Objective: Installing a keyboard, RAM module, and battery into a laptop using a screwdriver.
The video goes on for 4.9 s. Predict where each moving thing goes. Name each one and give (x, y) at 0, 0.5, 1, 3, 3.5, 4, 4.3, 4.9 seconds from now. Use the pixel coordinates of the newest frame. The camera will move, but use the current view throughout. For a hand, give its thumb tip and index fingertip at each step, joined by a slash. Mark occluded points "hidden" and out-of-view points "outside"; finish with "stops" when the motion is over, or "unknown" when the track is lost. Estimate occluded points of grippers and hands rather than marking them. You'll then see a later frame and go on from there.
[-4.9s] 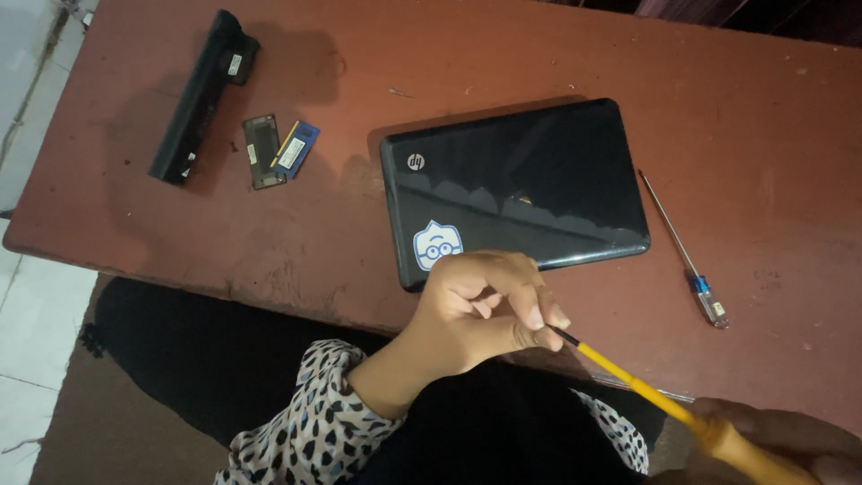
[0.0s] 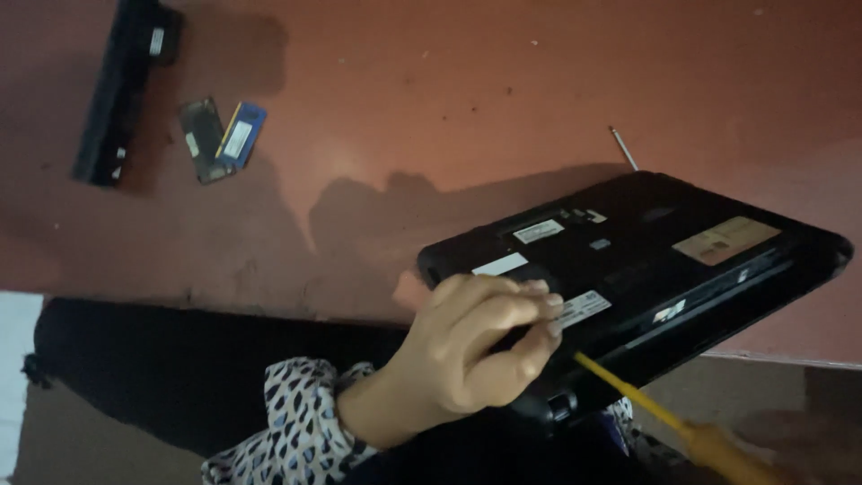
black HP laptop: (633, 290) (605, 238) (588, 226) (589, 238) (507, 195) (487, 204) (491, 196) (483, 187)
yellow screwdriver with red cap: (700, 439) (612, 405) (579, 392) (614, 402) (628, 317) (640, 232) (644, 205) (660, 197)
left hand: (552, 318)/(551, 317) (529, 273)/(530, 281) (494, 256)/(494, 255) (491, 268)/(498, 270) (456, 269)/(458, 267) (521, 270)/(511, 315) (520, 305)/(525, 293) (508, 365)/(487, 265)

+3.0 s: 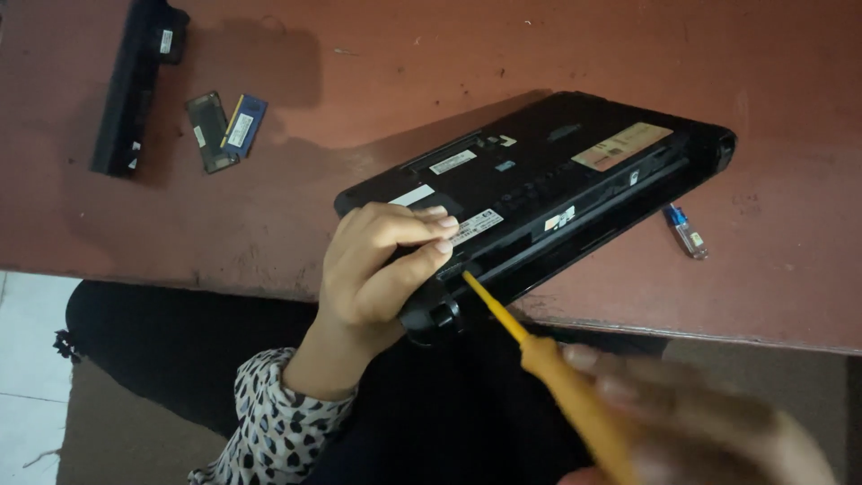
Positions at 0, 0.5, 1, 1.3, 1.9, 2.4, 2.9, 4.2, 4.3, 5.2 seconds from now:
black HP laptop: (539, 209) (457, 169) (446, 181) (457, 175) (453, 167) (466, 161) (489, 163) stops
yellow screwdriver with red cap: (550, 366) (580, 284) (616, 207) (619, 179) (639, 156) stops
blue RAM module: (244, 125) (244, 125) (244, 125) (244, 125) (244, 125) (251, 119) (377, 158) (510, 216) stops
left hand: (444, 241)/(448, 241) (412, 243)/(410, 240) (483, 245)/(474, 291) (490, 283)/(493, 271) (476, 342)/(460, 245) (264, 132)/(252, 103) (372, 153)/(354, 124) (493, 257)/(481, 200) (493, 256)/(483, 197) (492, 254)/(493, 202)
right hand: outside/(609, 389) (641, 336)/(660, 313) (604, 246)/(576, 229) (596, 224)/(581, 214) (589, 254)/(544, 238) (467, 282)/(456, 221) (538, 239)/(537, 213) (529, 217)/(517, 208) (528, 217)/(515, 207) (521, 233)/(521, 202)

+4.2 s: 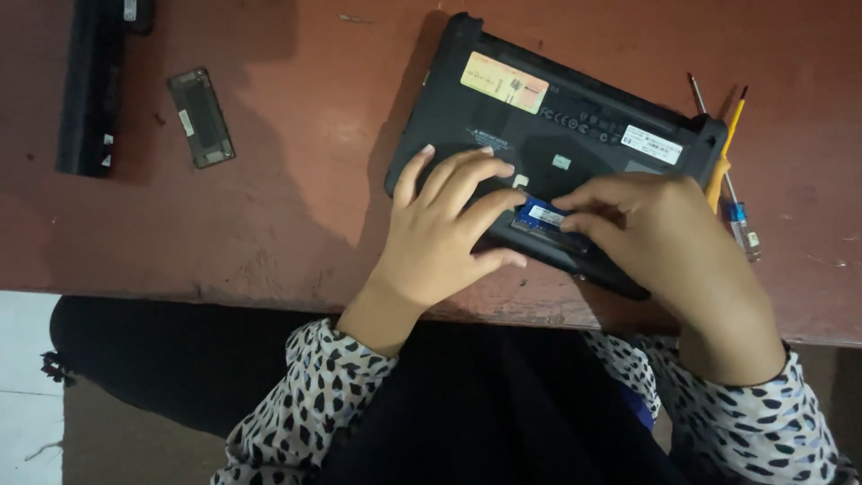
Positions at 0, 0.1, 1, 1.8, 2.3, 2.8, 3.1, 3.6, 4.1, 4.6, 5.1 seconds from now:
yellow screwdriver with red cap: (723, 162) (723, 162) (723, 162) (723, 162) (723, 162) (723, 162) (723, 162) (723, 162) (723, 162) (723, 162) (735, 140)
blue RAM module: (552, 218) (552, 219) (549, 218) (536, 237) (539, 226) hidden hidden hidden hidden hidden hidden
black memory cover panel: (201, 117) (201, 117) (201, 117) (201, 117) (252, 140) (570, 229) (570, 233) (567, 235) (562, 224) (553, 219) hidden
left hand: (526, 260)/(518, 200) (526, 259)/(520, 196) (524, 256)/(532, 203) (332, 168)/(298, 133) (232, 176)/(238, 133) (529, 219)/(569, 205) (526, 218)/(570, 212) (540, 229)/(556, 210) (541, 247)/(533, 202) (587, 295)/(599, 233) (585, 257)/(593, 223)
right hand: (573, 219)/(557, 208) (573, 219)/(556, 207) (562, 236)/(562, 200) (543, 281)/(540, 243) (667, 254)/(684, 234) (607, 236)/(608, 208) (604, 229)/(605, 216) (602, 237)/(606, 221) (593, 239)/(597, 211) (735, 168)/(696, 153) (731, 176)/(710, 164)

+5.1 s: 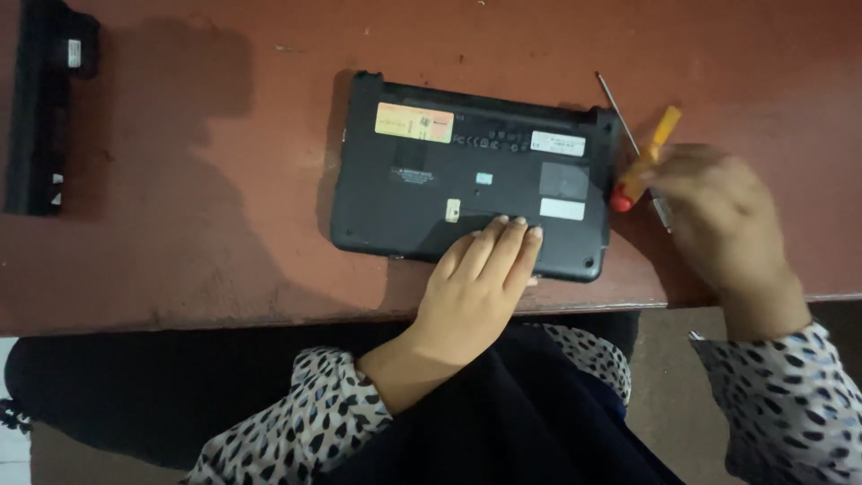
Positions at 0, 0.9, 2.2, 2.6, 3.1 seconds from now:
yellow screwdriver with red cap: (648, 158) (780, 205) (640, 174) (611, 174) (567, 207)
right hand: (650, 189)/(632, 179) (746, 222)/outside (645, 204)/(734, 162) (605, 190)/(725, 153) (631, 241)/(634, 192)

